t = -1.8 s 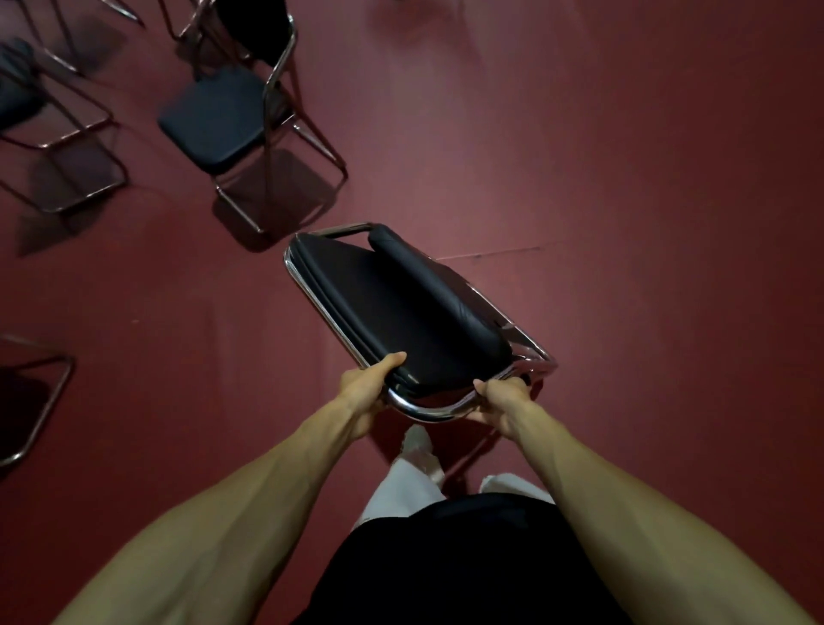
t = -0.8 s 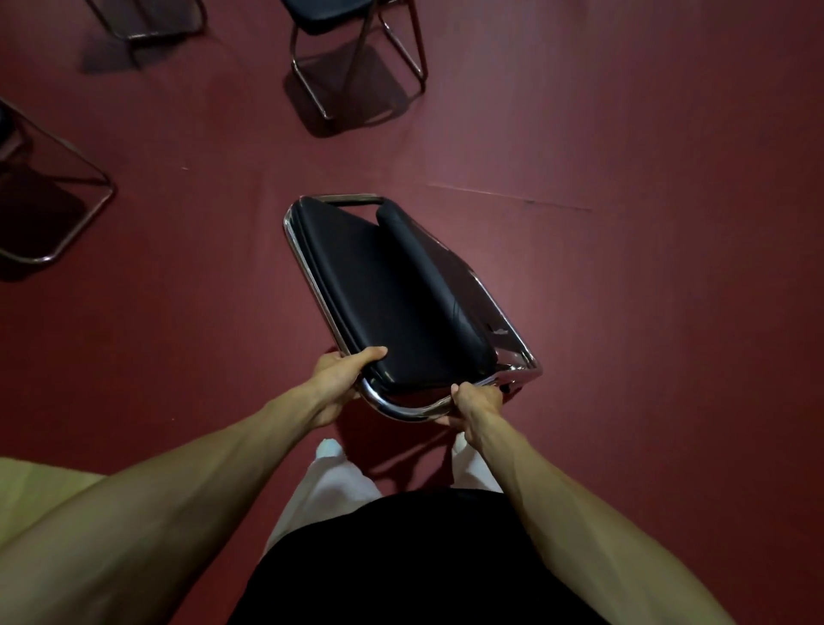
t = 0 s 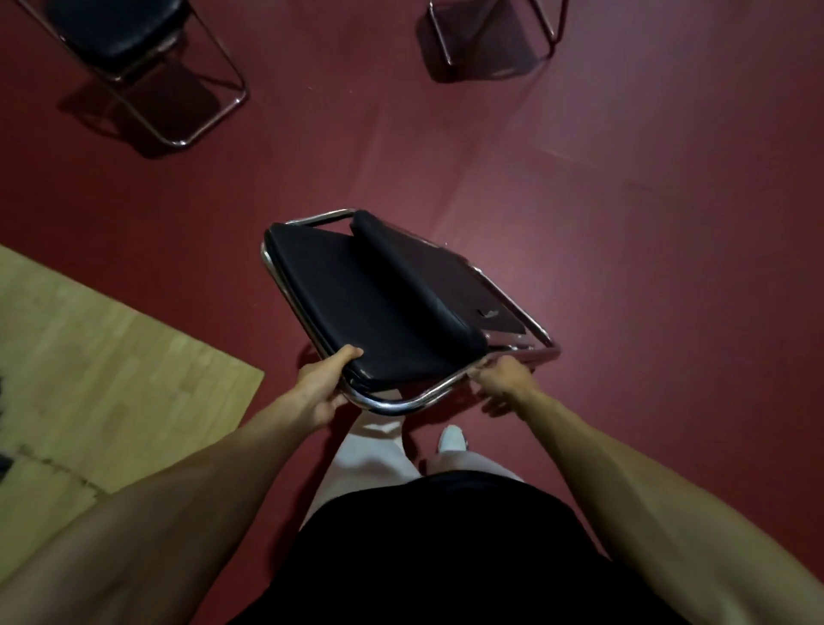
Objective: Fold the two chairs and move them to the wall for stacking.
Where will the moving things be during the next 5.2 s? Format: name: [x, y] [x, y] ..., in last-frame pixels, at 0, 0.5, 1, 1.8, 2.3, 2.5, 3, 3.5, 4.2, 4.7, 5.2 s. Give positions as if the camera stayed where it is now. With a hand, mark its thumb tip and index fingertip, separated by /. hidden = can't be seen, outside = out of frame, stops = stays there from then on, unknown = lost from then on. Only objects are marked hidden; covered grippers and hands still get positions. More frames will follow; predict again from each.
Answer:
black padded folding chair with chrome frame: [397, 304] [380, 424] [290, 556] outside outside outside outside outside outside outside outside
left hand: [365, 356]/[360, 361] [365, 492]/[358, 490] outside outside outside outside outside outside outside outside outside
right hand: [473, 372]/[477, 390] [445, 430]/[471, 398] [378, 580]/[393, 542] outside/[428, 624] outside outside outside outside outside outside outside

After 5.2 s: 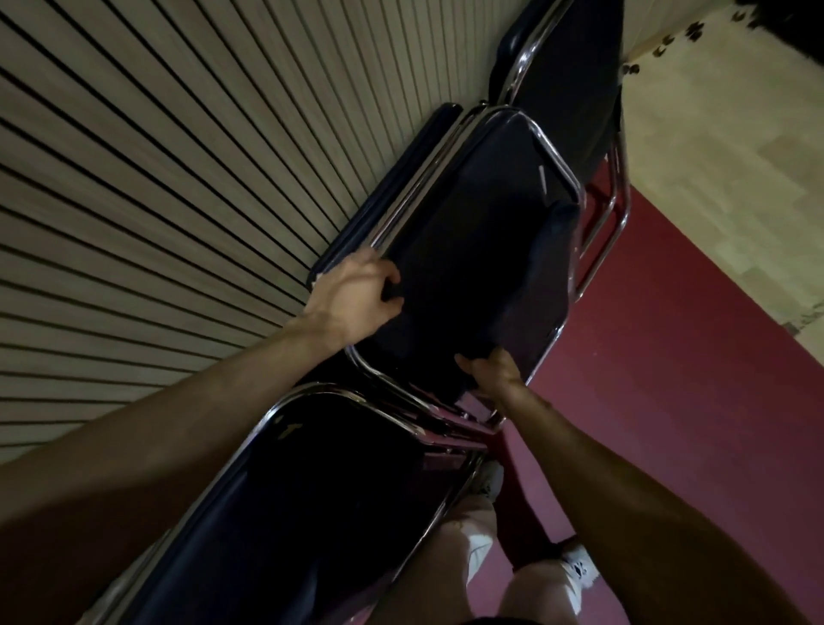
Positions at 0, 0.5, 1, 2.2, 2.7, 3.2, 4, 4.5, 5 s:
black padded folding chair with chrome frame: [476, 264] [446, 256] [446, 256] hidden hidden hidden hidden hidden hidden
left hand: [401, 299]/[394, 277] [601, 380]/[622, 377] outside unknown
right hand: [451, 355]/[473, 355] [654, 412]/[642, 401] outside unknown

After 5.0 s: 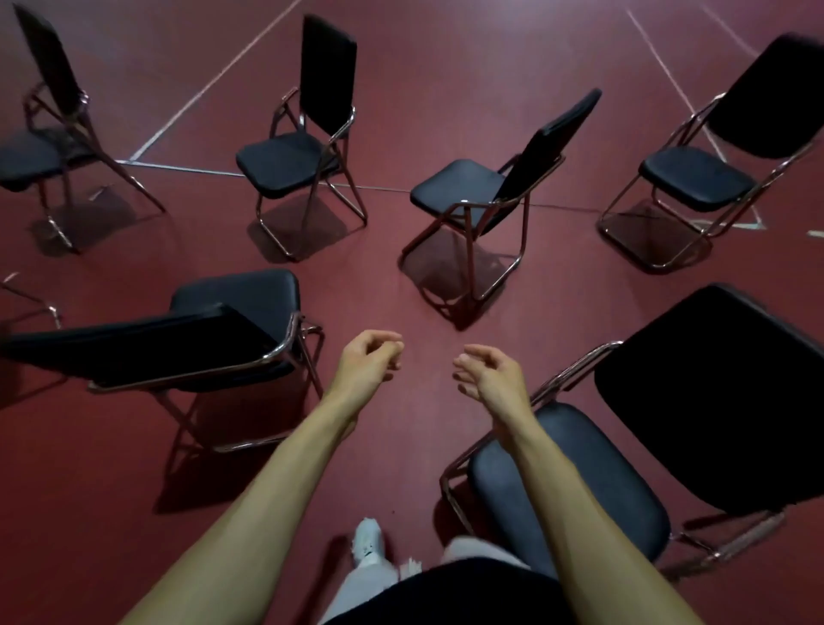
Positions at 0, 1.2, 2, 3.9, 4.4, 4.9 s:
black padded folding chair with chrome frame: [631, 457] [631, 457] [631, 457] hidden [650, 430] [679, 404]
left hand: [395, 345]/[402, 341] [638, 265]/[644, 268] [615, 343]/[613, 349] unknown
right hand: [459, 359]/[459, 349] [652, 314]/[659, 318] [573, 386]/[577, 397] unknown

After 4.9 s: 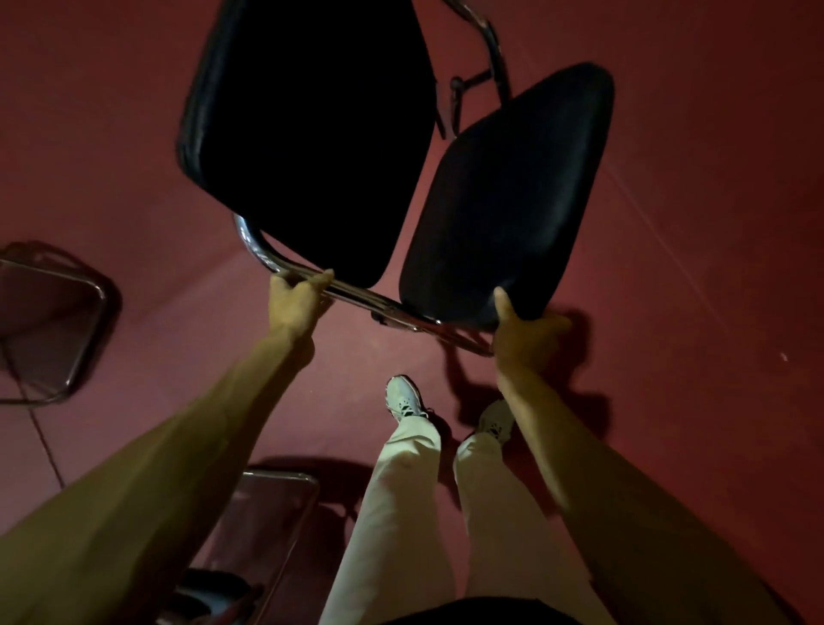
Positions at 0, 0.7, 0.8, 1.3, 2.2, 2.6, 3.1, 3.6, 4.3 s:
black padded folding chair with chrome frame: [412, 193] [384, 173] [386, 169] [335, 98] [299, 76] [305, 36] outside outside outside
left hand: [330, 275]/[320, 269] [235, 260]/[230, 224] [239, 259]/[231, 220] [180, 200]/[194, 186] [166, 83]/[149, 124] [222, 54]/[195, 34] outside outside outside
right hand: [502, 288]/[541, 316] [482, 275]/[493, 290] [475, 280]/[484, 295] [361, 235]/[384, 269] [322, 233]/[366, 211] [333, 194]/[372, 178] [417, 110]/[432, 99] [482, 60]/[475, 49] [431, 11]/[406, 2]

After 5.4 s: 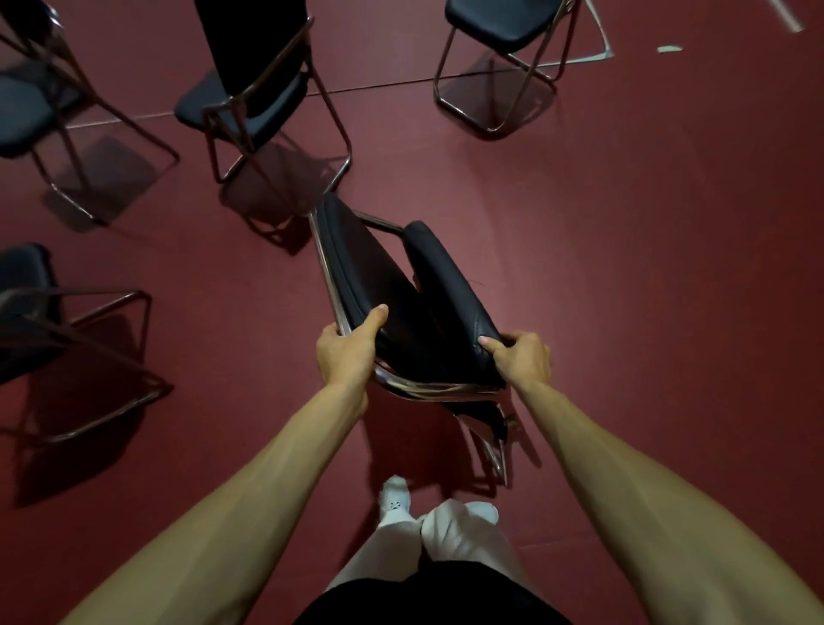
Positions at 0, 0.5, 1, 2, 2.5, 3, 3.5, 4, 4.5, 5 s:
black padded folding chair with chrome frame: [412, 309] [354, 374] [381, 560] outside outside outside outside hidden hidden hidden
left hand: [386, 303]/[358, 322] [340, 408]/[337, 421] [402, 613]/[393, 605] outside outside outside outside unknown
right hand: [480, 336]/[492, 344] [417, 423]/[461, 447] [460, 618]/[465, 615] outside outside outside outside outside outside unknown

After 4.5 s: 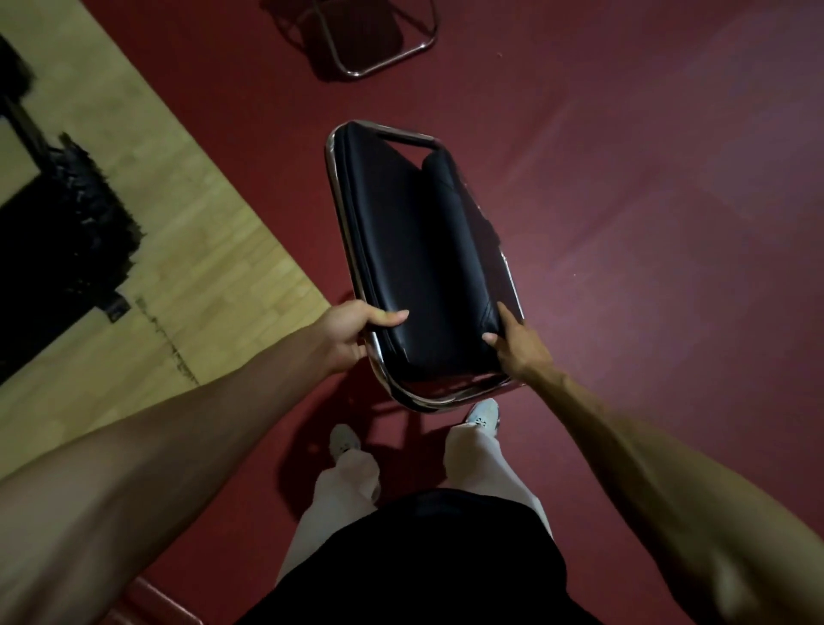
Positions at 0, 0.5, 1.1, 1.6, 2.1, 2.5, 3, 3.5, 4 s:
black padded folding chair with chrome frame: [425, 264] [259, 334] [144, 467] [95, 539] outside outside outside outside outside
left hand: [406, 323]/[403, 307] [220, 407]/[234, 386] [110, 564]/[123, 537] outside/[59, 622] outside outside outside outside outside
right hand: [484, 334]/[500, 302] [324, 404]/[346, 357] [227, 495]/[259, 468] [191, 561]/[213, 523] outside/[59, 612] outside outside outside outside

